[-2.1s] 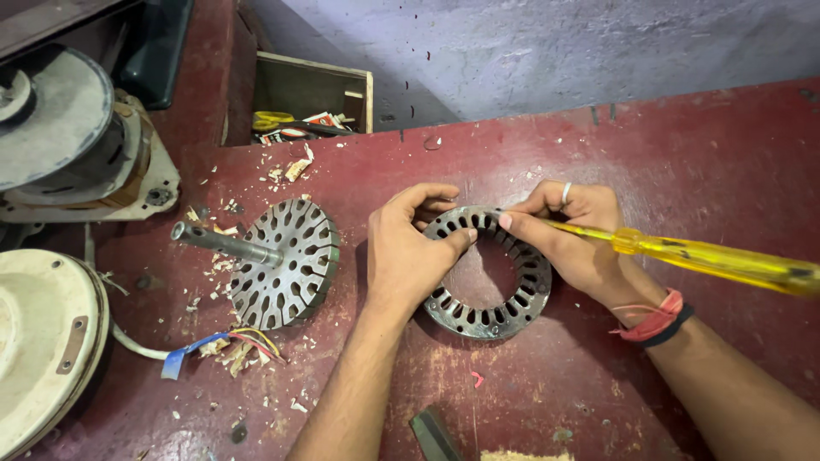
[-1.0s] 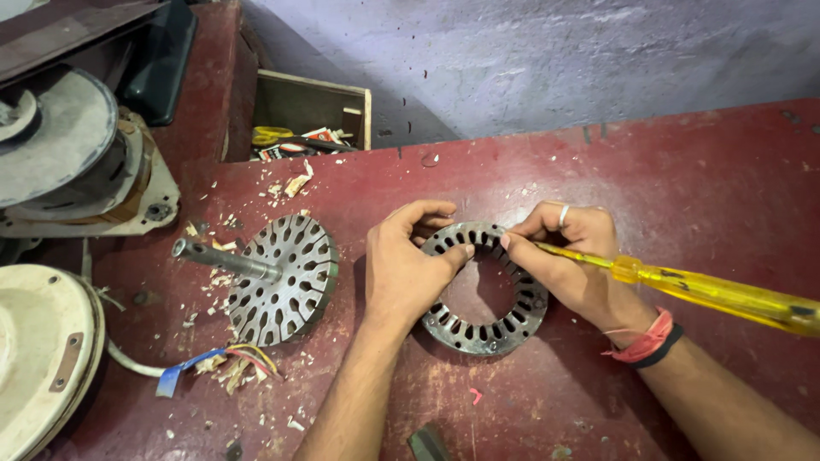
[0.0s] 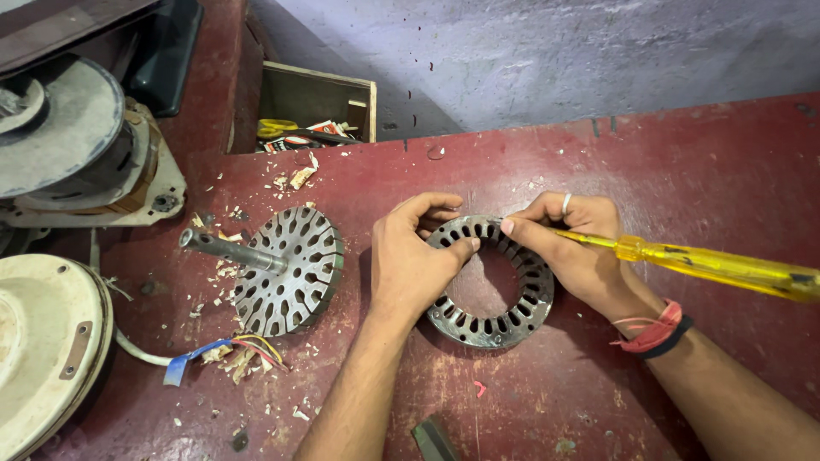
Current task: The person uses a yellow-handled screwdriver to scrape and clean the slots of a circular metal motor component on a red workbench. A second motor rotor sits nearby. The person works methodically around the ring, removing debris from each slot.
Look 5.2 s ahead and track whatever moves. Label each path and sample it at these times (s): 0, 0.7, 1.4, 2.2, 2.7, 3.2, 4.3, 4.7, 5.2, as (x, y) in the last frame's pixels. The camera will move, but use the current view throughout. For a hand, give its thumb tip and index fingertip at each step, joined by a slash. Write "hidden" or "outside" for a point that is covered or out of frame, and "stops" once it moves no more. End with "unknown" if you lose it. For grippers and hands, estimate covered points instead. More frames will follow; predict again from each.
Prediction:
yellow-handled screwdriver: (650, 252) (673, 251) (655, 260) (661, 254) (658, 257) (649, 255) (647, 248) (650, 247) (651, 234)

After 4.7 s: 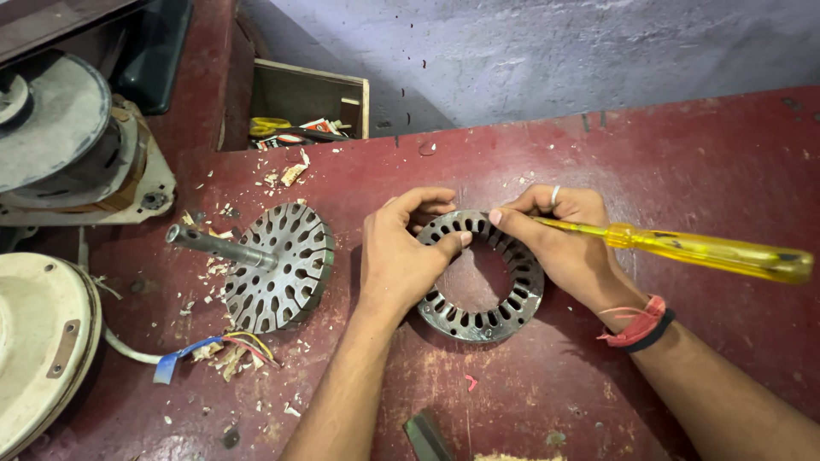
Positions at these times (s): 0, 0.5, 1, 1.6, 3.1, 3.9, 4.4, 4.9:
yellow-handled screwdriver: (641, 239) (641, 227) (661, 240) (664, 273) (655, 247) (667, 250) (658, 233) (671, 236)
right hand: (498, 216)/(499, 221) (502, 215)/(503, 220) (518, 198)/(526, 190) (527, 230)/(524, 225) (521, 219)/(521, 226) (523, 215)/(527, 223) (522, 215)/(525, 224) (528, 214)/(533, 223)

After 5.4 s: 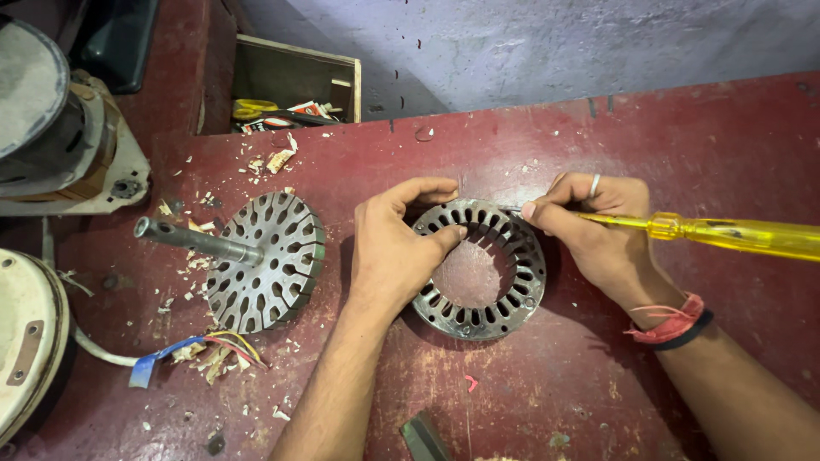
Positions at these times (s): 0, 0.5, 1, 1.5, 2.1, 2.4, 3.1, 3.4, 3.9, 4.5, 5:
yellow-handled screwdriver: (683, 228) (671, 227) (663, 223) (675, 226) (666, 220) (660, 217) (661, 213) (660, 214) (665, 216) (659, 219) (645, 223)
right hand: (533, 206)/(539, 218) (520, 204)/(527, 217) (517, 204)/(526, 217) (522, 202)/(528, 215) (521, 202)/(532, 217) (520, 203)/(525, 218) (518, 199)/(529, 217) (518, 199)/(527, 215) (516, 197)/(524, 213) (514, 196)/(518, 212) (506, 205)/(509, 216)

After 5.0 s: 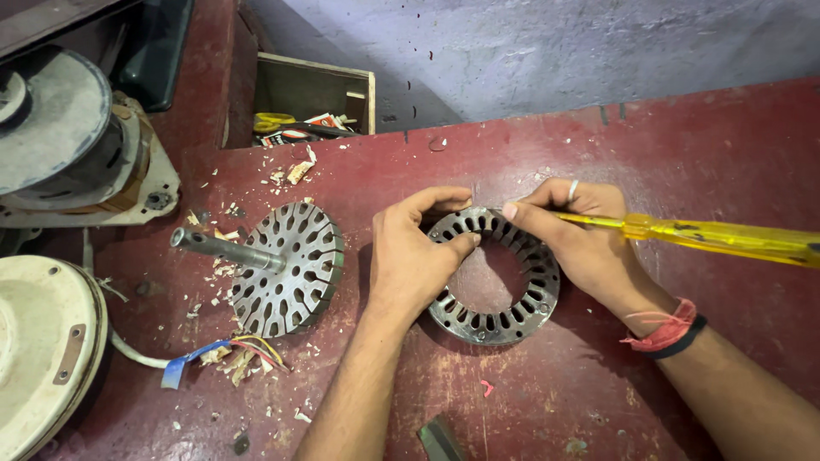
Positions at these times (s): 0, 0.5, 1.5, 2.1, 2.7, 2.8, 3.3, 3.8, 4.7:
yellow-handled screwdriver: (655, 229) (666, 233) (641, 280) (625, 327) (616, 327) (618, 342) (620, 330) (619, 316) (619, 324)
right hand: (515, 213)/(519, 224) (515, 208)/(518, 219) (519, 226)/(517, 214) (523, 252)/(521, 243) (515, 250)/(518, 247) (516, 253)/(518, 250) (519, 249)/(525, 251) (515, 246)/(523, 248) (514, 246)/(522, 245)

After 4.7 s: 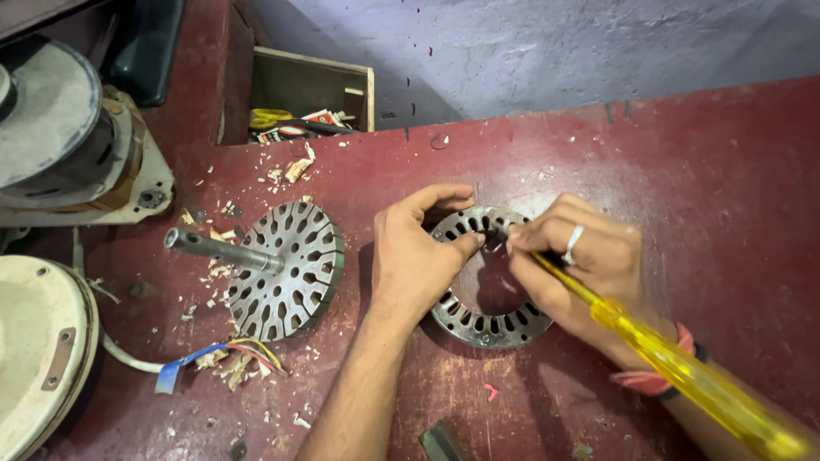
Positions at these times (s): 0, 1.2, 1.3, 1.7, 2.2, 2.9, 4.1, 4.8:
yellow-handled screwdriver: (623, 325) (621, 332) (624, 321) (613, 324) (616, 310) (630, 316) (643, 274) (680, 248)
left hand: (478, 237)/(468, 193) (476, 237)/(468, 192) (476, 236)/(467, 193) (476, 237)/(468, 194) (476, 238)/(468, 196) (474, 239)/(468, 194) (475, 238)/(468, 194) (493, 244)/(479, 195)
right hand: (516, 245)/(525, 244) (517, 253)/(526, 251) (515, 246)/(523, 244) (513, 248)/(519, 242) (517, 243)/(523, 241) (515, 244)/(521, 242) (516, 227)/(516, 223) (551, 190)/(555, 168)

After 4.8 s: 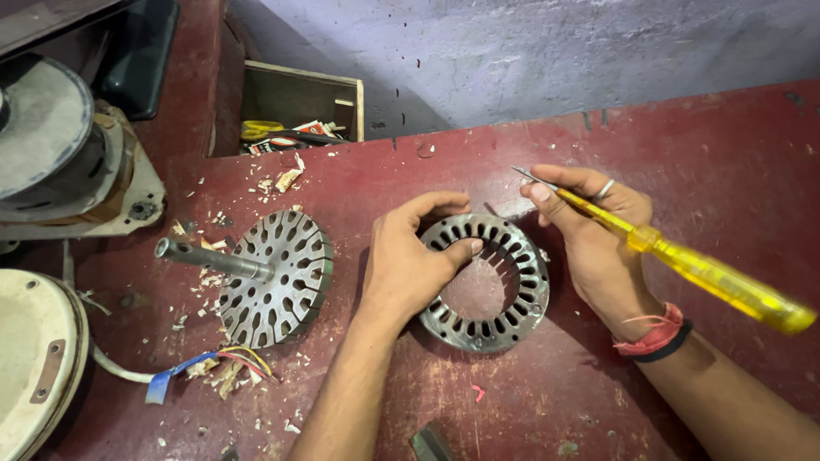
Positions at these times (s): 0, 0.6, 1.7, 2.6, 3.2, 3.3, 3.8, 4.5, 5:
yellow-handled screwdriver: (657, 247) (646, 128) (522, 78) (496, 80) (504, 78) (514, 79) (514, 77) (505, 84) (506, 91)
left hand: (479, 247)/(465, 200) (478, 256)/(460, 195) (460, 233)/(449, 193) stops
right hand: (533, 194)/(538, 173) (542, 181)/(528, 199) (475, 170)/(473, 170) (477, 167)/(477, 185) (476, 170)/(475, 183) (477, 170)/(474, 184) (477, 169)/(473, 180) (475, 179)/(471, 191) (476, 181)/(470, 191)

